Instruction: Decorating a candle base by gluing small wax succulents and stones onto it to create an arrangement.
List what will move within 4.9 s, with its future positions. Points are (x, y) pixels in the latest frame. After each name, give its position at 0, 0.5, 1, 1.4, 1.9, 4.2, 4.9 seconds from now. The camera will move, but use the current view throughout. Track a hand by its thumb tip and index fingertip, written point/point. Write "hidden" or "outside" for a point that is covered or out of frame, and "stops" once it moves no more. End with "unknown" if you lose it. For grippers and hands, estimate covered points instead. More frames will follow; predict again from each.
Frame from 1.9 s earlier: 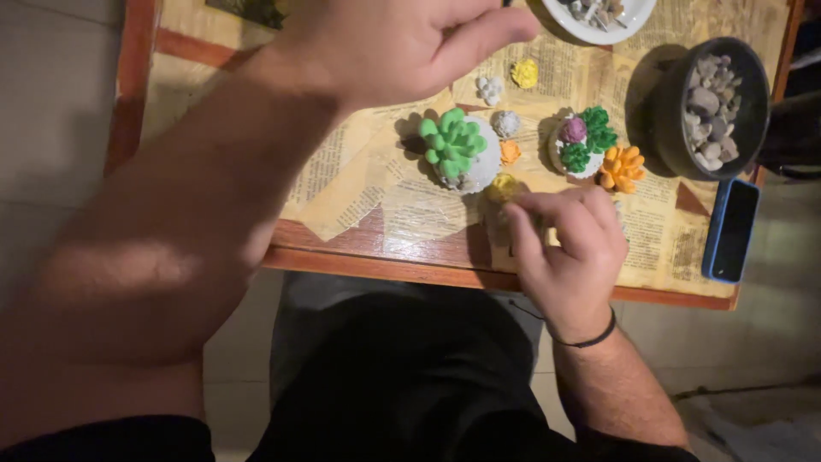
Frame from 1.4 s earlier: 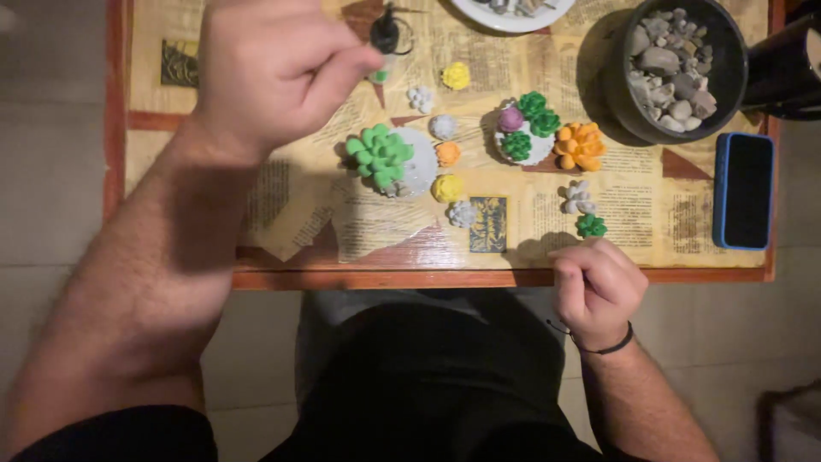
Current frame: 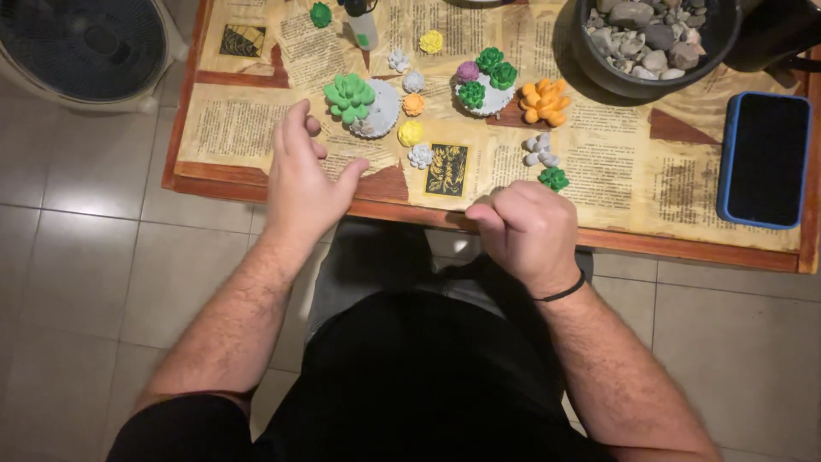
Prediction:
round yellow wax succulent: (409, 132) (409, 132) (409, 132) (409, 132) (409, 132) (409, 132) (413, 107)
left hand: (361, 168)/(305, 106) (344, 56)/(315, 31) (381, 34)/(370, 2) (335, 44)/(322, 10) (339, 185)/(326, 159) (103, 154)/(114, 152) (224, 190)/(243, 156)
right hand: (473, 207)/(495, 222) (471, 211)/(503, 226) (471, 207)/(496, 225) (500, 198)/(484, 208) (414, 102)/(398, 53) (426, 146)/(423, 114) (411, 128)/(411, 93)

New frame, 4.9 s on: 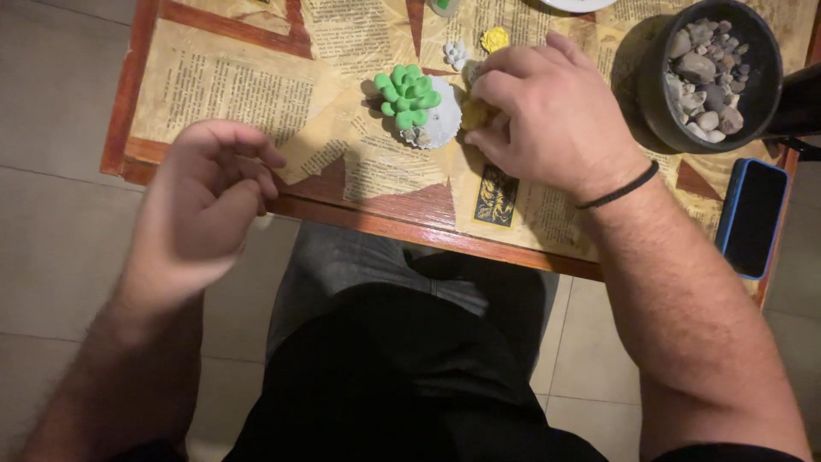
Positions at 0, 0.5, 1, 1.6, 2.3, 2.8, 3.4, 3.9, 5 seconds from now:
round yellow wax succulent: (473, 115) (497, 88) (502, 83) (509, 78) stops
round gray wax succulent: (471, 73) hidden hidden (509, 48) stops
candle base with large light green succulent: (418, 107) (418, 107) (418, 107) (418, 107) (418, 107) (440, 89) (448, 86) stops
left hand: (236, 197)/(265, 152) (311, 184)/(320, 159) (340, 175)/(342, 146) (361, 170)/(362, 128) (377, 158)/(369, 109) (389, 107)/(387, 53) (388, 6)/(413, 26) outside outside
right hand: (473, 142)/(481, 102) (489, 106)/(446, 60) (510, 128)/(494, 92) (534, 137)/(541, 38) (451, 154)/(465, 33) (430, 145)/(517, 31) (461, 132)/(529, 59) (592, 105)/(582, 120) (783, 37)/(775, 41)

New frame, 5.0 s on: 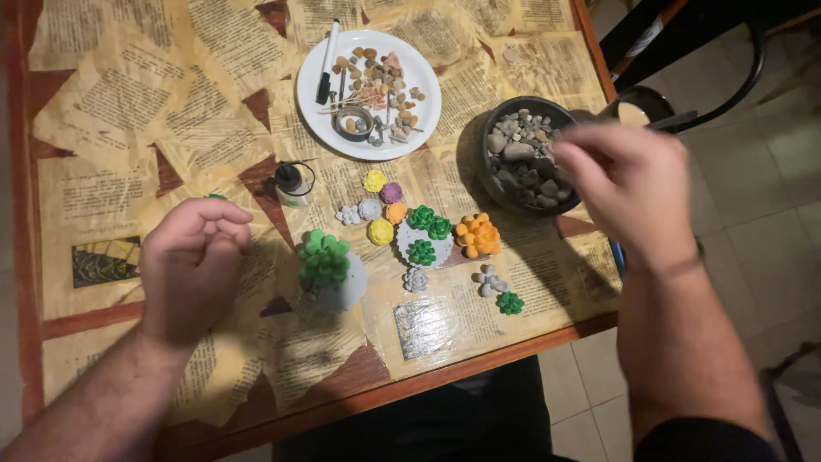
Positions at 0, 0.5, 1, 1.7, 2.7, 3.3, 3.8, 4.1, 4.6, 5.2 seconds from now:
right hand: (557, 142)/(555, 144) (422, 89)/(414, 91) (421, 90)/(414, 93) (449, 122)/(451, 126) (332, 306)/(329, 312) (332, 305)/(324, 307) (325, 307)/(324, 310) (323, 306)/(324, 310) (321, 307)/(320, 307) (322, 321)/(323, 318)

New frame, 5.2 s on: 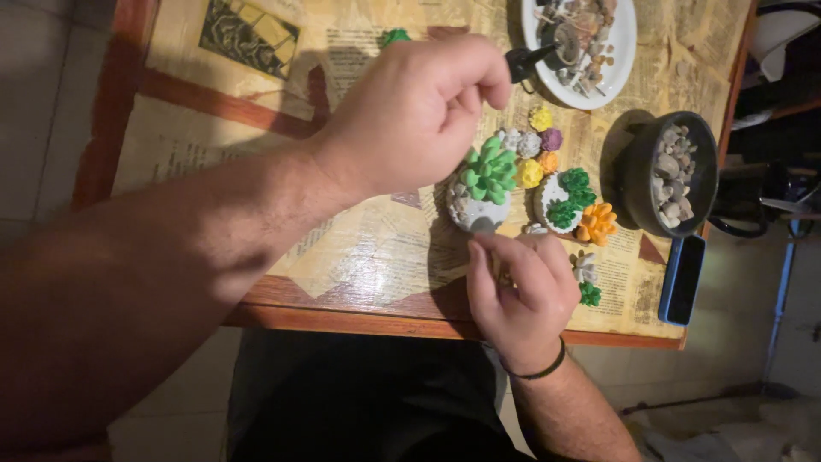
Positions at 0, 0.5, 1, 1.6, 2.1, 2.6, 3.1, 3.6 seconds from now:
small light gray pebble: hidden hidden hidden hidden hidden hidden (714, 182) (656, 224)
left hand: (458, 91)/(496, 111) (454, 86)/(488, 100) (418, 84)/(438, 72) (369, 72)/(398, 57) (370, 72)/(403, 58) (380, 72)/(414, 65) (395, 83)/(427, 72) (409, 83)/(445, 74)
right hand: (478, 240)/(483, 238) (539, 294)/(540, 293) (631, 284)/(626, 286) (737, 205)/(728, 190) (698, 164)/(699, 164) (697, 164)/(695, 164) (711, 184)/(716, 187) (663, 223)/(658, 214)

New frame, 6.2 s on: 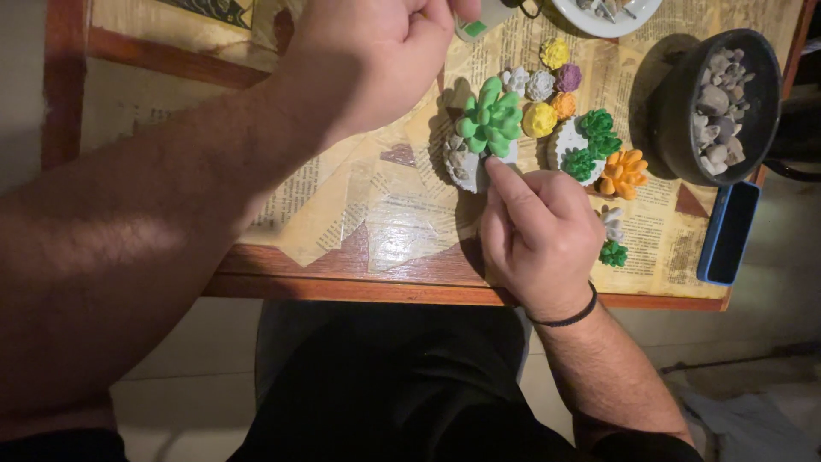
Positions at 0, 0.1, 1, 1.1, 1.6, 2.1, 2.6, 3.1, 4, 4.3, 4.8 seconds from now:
small gray pebble: hidden hidden hidden hidden hidden hidden hidden hidden (493, 166) (477, 158) (477, 161)
right hand: (504, 181)/(492, 163) (504, 181)/(493, 162) (500, 184)/(494, 160) (501, 186)/(494, 160) (610, 192)/(596, 188) (776, 104)/(760, 85) (751, 107)/(741, 98) (749, 103)/(756, 104) (503, 172)/(507, 178) (494, 152)/(491, 157) (493, 175)/(486, 170)

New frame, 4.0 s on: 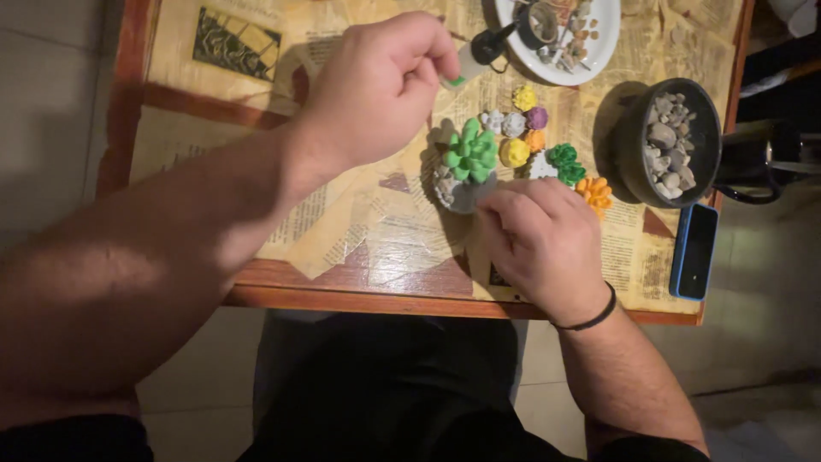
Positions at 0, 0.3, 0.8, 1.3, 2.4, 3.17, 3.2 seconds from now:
left hand: (417, 65)/(449, 76) (414, 66)/(447, 76) (413, 63)/(449, 74) (414, 67)/(449, 75) (420, 66)/(448, 77) (405, 75)/(431, 82) (405, 75)/(431, 82)
right hand: (483, 202)/(487, 206) (475, 185)/(473, 190) (475, 204)/(469, 201) (476, 201)/(467, 193) (576, 163)/(574, 163) (599, 20)/(602, 15) (602, 18)/(603, 11)

